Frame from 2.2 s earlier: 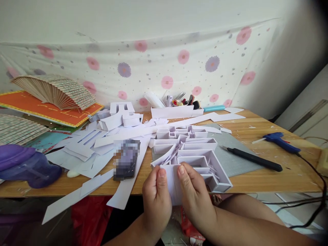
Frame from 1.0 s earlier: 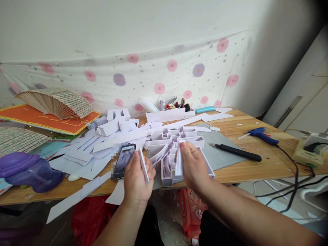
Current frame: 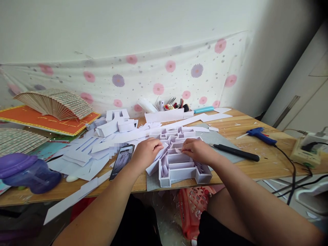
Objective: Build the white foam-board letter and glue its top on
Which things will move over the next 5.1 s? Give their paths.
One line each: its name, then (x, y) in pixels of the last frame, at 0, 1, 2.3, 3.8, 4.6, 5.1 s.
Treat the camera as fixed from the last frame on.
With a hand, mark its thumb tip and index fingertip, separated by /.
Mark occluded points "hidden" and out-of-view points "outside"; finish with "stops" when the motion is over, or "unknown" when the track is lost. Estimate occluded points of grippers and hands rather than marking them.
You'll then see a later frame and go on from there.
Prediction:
long white foam-board strip: (160, 128) (160, 128) (160, 128) (165, 124) stops
left hand: (162, 145)/(162, 149) (161, 154)/(162, 157) (155, 171)/(160, 163) (140, 132)/(141, 127) (133, 141)/(131, 140) (135, 142)/(132, 142)
right hand: (184, 151)/(182, 155) (186, 146)/(183, 147) (200, 141)/(199, 137) (206, 137)/(207, 134) stops

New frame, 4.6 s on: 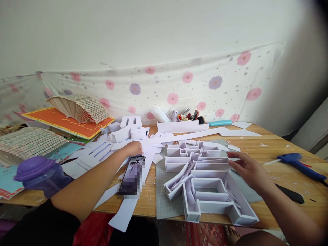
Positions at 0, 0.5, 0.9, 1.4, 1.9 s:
left hand: (144, 151)/(142, 150) (146, 153)/(143, 152) (170, 158)/(170, 160) (129, 144)/(129, 145) (120, 139)/(108, 131)
right hand: (227, 160)/(227, 156) (231, 161)/(228, 156) (232, 161)/(230, 157) (235, 162)/(233, 158) (231, 159)/(229, 156)

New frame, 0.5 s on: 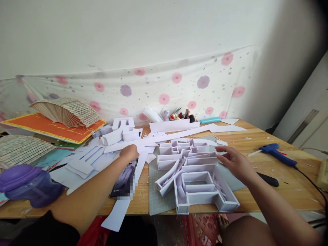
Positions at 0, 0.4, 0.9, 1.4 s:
left hand: (139, 154)/(136, 153) (162, 157)/(162, 158) (121, 146)/(121, 147) (112, 142)/(99, 134)

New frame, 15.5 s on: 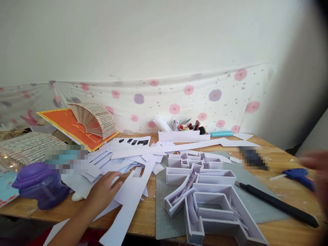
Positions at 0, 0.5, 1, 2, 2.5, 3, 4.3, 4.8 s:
black craft knife: (277, 204) (277, 204) (277, 204) (277, 204) (277, 204) (277, 204) (277, 189) outside
notched white foam-board offcut: hidden hidden hidden (185, 166) (167, 238) (171, 244) (168, 204) (176, 187)
long white foam-board strip: (182, 146) (185, 146) (196, 141) stops
left hand: (119, 180)/(122, 175) (133, 155)/(135, 147) (148, 137)/(146, 136) (186, 169)/(184, 169) unknown

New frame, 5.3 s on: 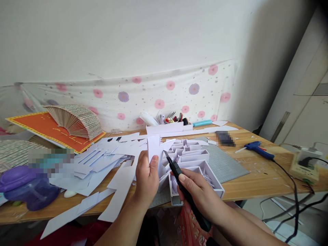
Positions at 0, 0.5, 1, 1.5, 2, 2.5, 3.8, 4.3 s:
black craft knife: (187, 191) (221, 159) (244, 170) stops
notched white foam-board offcut: (158, 156) (157, 171) (175, 182) (179, 206) (166, 189) (167, 189) (175, 212) (168, 209)
left hand: (156, 155)/(158, 156) (158, 164)/(157, 164) (176, 174)/(176, 179) (178, 187)/(186, 205) (165, 175)/(166, 182) (169, 178)/(168, 183) (182, 208)/(182, 217) (171, 197)/(173, 202)
right hand: (176, 175)/(178, 191) (222, 162)/(220, 160) (196, 159)/(193, 160) (185, 193)/(186, 195) (206, 153)/(210, 161) (206, 164)/(206, 166) (180, 178)/(185, 189) (189, 169)/(189, 177)

